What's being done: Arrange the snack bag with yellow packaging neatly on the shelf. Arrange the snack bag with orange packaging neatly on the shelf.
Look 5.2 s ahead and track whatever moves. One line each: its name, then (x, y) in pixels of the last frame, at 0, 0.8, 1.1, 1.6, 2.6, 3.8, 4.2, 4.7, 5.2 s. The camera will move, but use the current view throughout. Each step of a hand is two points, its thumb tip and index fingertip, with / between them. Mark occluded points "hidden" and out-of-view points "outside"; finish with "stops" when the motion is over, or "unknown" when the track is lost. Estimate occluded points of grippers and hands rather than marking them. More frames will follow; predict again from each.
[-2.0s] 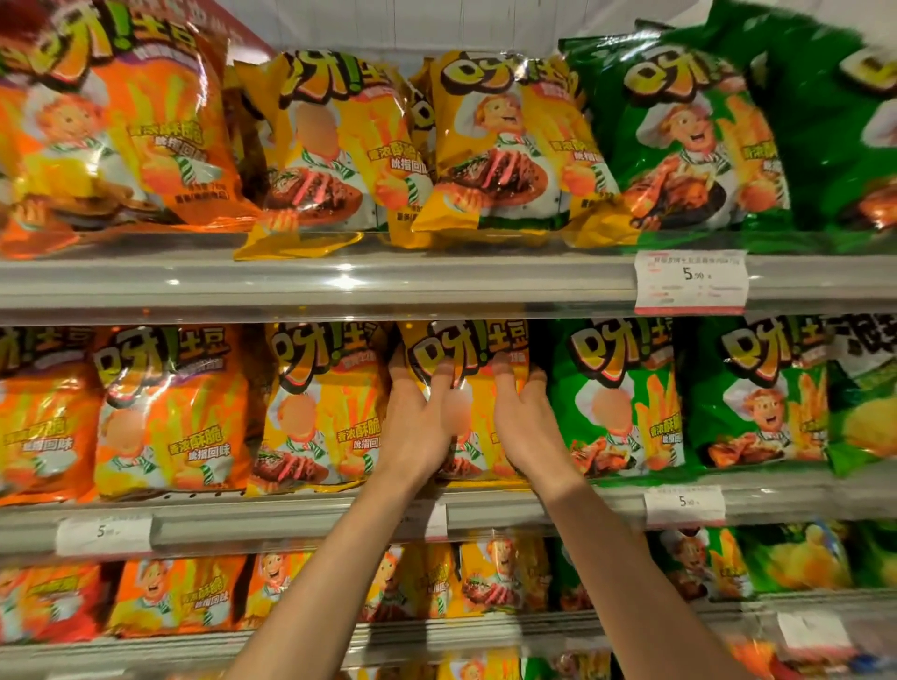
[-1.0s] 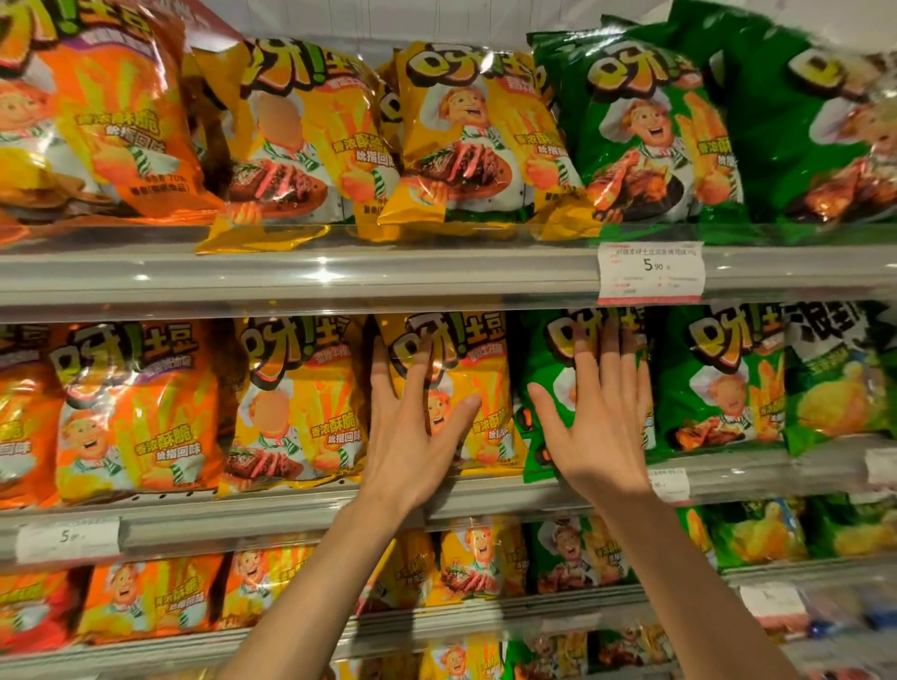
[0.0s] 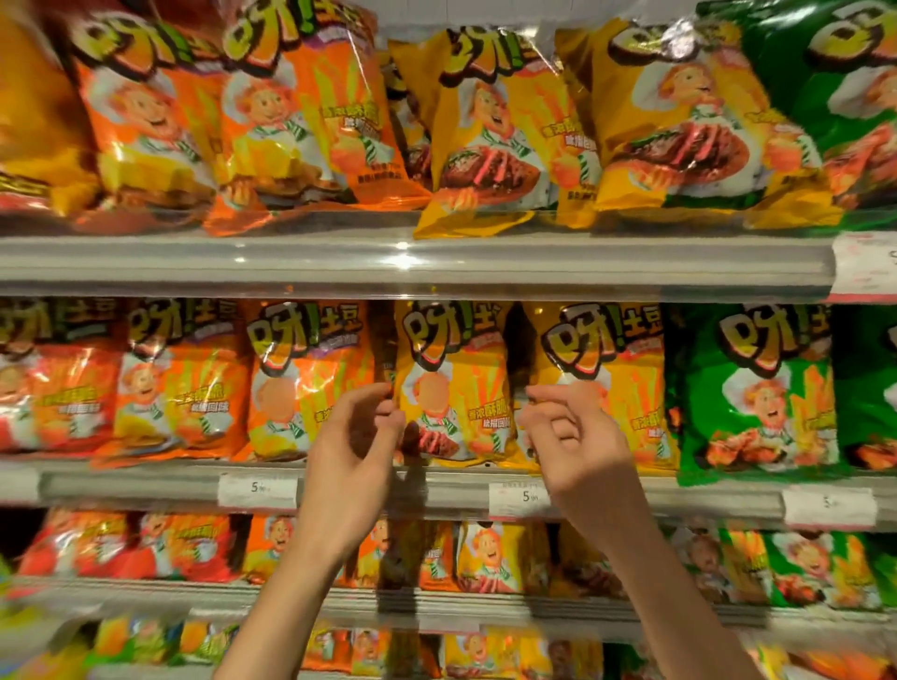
yellow snack bag: (454, 383) (469, 386) (466, 387) (472, 386) (474, 386) (481, 387) stops
orange snack bag: (310, 380) (310, 380) (310, 380) (310, 380) (310, 380) (310, 380) (341, 385) stops
left hand: (395, 414)/(392, 390) (428, 320)/(406, 315) (427, 339)/(397, 326) (442, 341)/(399, 323) (444, 373)/(399, 329) (236, 387)/(227, 341) (281, 320)/(286, 327) (284, 316)/(297, 322) (296, 320)/(289, 324)
right hand: (527, 410)/(522, 400) (493, 312)/(511, 307) (481, 336)/(519, 335) (484, 343)/(533, 326) (562, 386)/(595, 350) (331, 363)/(378, 345) (361, 323)/(381, 318) (374, 321)/(404, 318) (368, 340)/(404, 340)

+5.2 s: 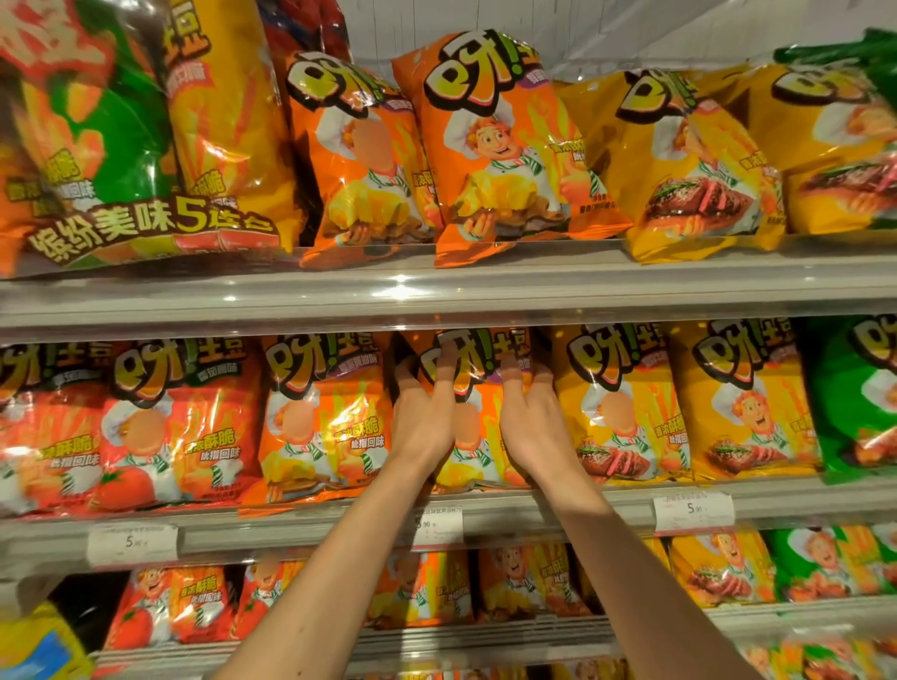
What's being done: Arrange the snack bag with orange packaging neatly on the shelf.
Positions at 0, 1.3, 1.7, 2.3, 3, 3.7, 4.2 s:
left hand: (443, 347)/(407, 352) (357, 470)/(351, 436) (202, 474)/(208, 452) (317, 409)/(265, 366) (317, 383)/(274, 364) (285, 371)/(269, 339) (355, 422)/(311, 368)
right hand: (512, 363)/(528, 362) (521, 489)/(510, 477) (433, 504)/(424, 490) (355, 388)/(412, 365) (353, 379)/(417, 374) (383, 364)/(415, 356) (438, 417)/(476, 374)

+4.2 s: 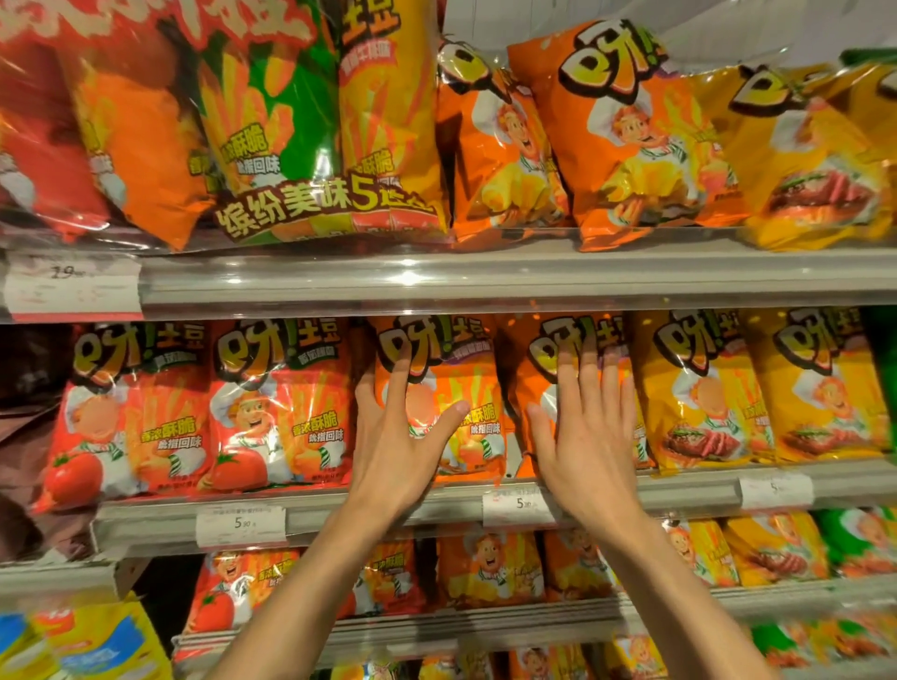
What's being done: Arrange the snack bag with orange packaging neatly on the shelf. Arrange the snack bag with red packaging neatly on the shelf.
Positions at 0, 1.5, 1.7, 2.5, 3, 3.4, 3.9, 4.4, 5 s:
red snack bag: (278, 404) (278, 404) (278, 404) (313, 400) stops
left hand: (465, 404)/(409, 351) (174, 512)/(172, 480) (206, 449)/(190, 409) (289, 369)/(272, 378) (293, 370)/(241, 348) (312, 385)/(267, 344) (278, 409)/(252, 364) (74, 499)/(81, 474) (97, 428)/(72, 370)
right hand: (540, 399)/(571, 359) (421, 525)/(416, 504) (372, 468)/(371, 439) (328, 348)/(388, 356) (329, 355)/(392, 347) (390, 384)/(421, 363) (393, 400)/(415, 368) (330, 512)/(335, 498) (154, 408)/(236, 379)

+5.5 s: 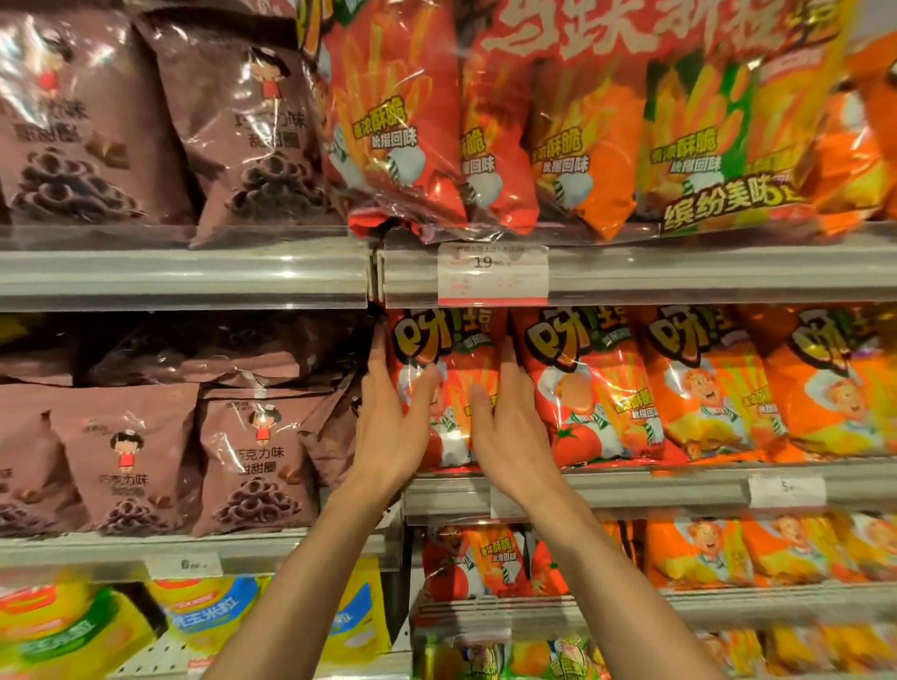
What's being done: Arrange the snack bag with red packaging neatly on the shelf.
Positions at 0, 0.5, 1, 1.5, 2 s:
left hand: (435, 367)/(382, 327) (470, 376)/(451, 342) (495, 384)/(469, 337) (474, 403)/(440, 356) (455, 400)/(426, 347)
right hand: (478, 383)/(504, 345) (554, 370)/(571, 345) (544, 378)/(572, 343) (566, 390)/(602, 358) (569, 385)/(606, 344)

